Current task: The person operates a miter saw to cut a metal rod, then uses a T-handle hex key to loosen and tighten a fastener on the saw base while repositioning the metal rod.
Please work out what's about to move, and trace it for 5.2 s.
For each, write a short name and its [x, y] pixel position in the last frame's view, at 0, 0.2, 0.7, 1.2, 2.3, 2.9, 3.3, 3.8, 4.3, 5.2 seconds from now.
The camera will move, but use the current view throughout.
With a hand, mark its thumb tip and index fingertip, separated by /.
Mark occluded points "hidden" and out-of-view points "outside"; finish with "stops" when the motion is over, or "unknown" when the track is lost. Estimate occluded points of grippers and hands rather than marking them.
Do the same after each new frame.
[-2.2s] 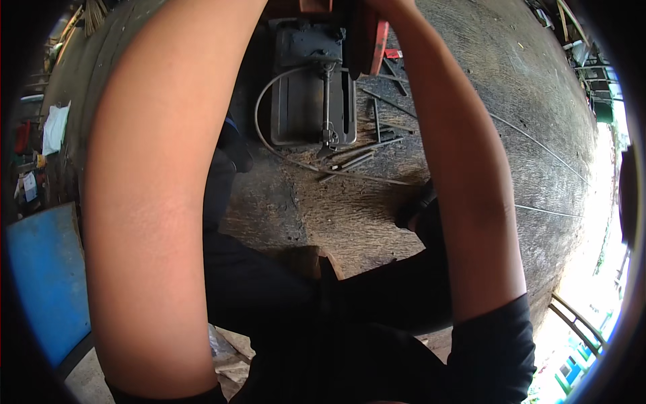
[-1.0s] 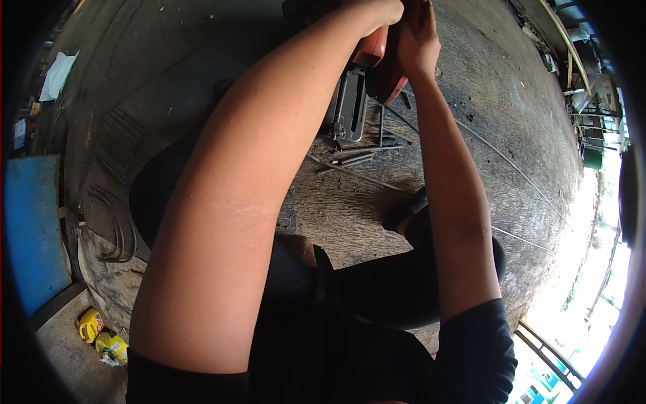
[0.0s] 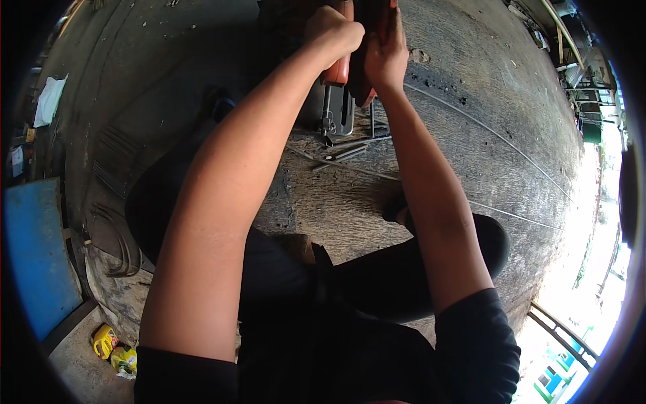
left hand: [353, 32]/[339, 28] [354, 38]/[338, 31] [348, 46]/[339, 47] [348, 48]/[337, 47] [350, 52]/[333, 47] [348, 53]/[333, 48] [350, 53]/[332, 46] [349, 52]/[333, 48] stops
right hand: [380, 33]/[397, 7] [373, 37]/[398, 12] [372, 45]/[396, 21] [369, 48]/[394, 25] stops

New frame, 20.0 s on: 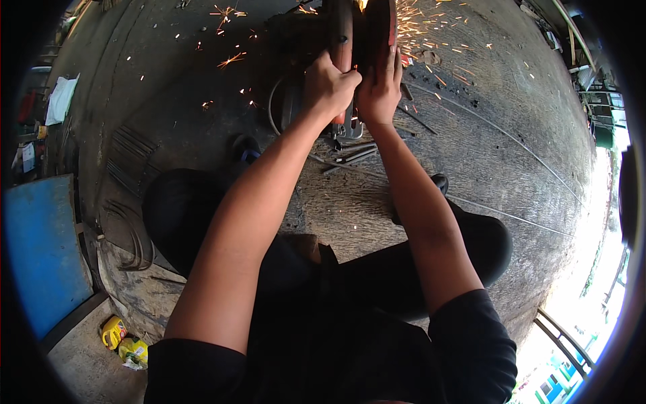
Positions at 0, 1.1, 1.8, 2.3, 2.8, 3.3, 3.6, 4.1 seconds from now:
red cut-off saw head: [349, 60] [350, 61] [352, 49] [384, 27] [362, 19] stops
left hand: [354, 73]/[339, 65] [353, 75]/[339, 64] [357, 66]/[334, 55] outside/[345, 7] outside outside/[349, 2] outside/[349, 3] outside

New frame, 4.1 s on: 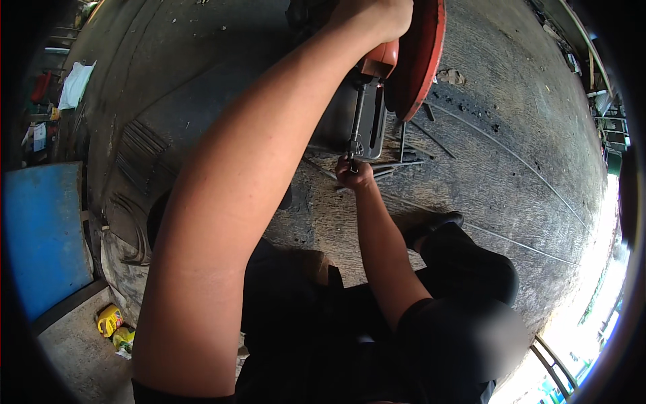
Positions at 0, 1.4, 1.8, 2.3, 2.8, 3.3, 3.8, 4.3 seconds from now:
metal T-handle key: [353, 167] [353, 159] [351, 159] [343, 160] [348, 157] [356, 146] [344, 153] [345, 152]
left hand: outside/[374, 6] [364, 170]/[347, 160] [361, 173]/[343, 168] [355, 172]/[342, 172] [352, 168]/[345, 168] [358, 142]/[353, 148] [337, 142]/[329, 151] [329, 143]/[329, 152]
right hand: [353, 153]/[350, 155] [348, 154]/[344, 156] [353, 156]/[346, 157] [358, 158]/[349, 158] [361, 159]/[354, 158] [365, 154]/[356, 155] [353, 160]/[353, 165] [380, 166]/[364, 169]

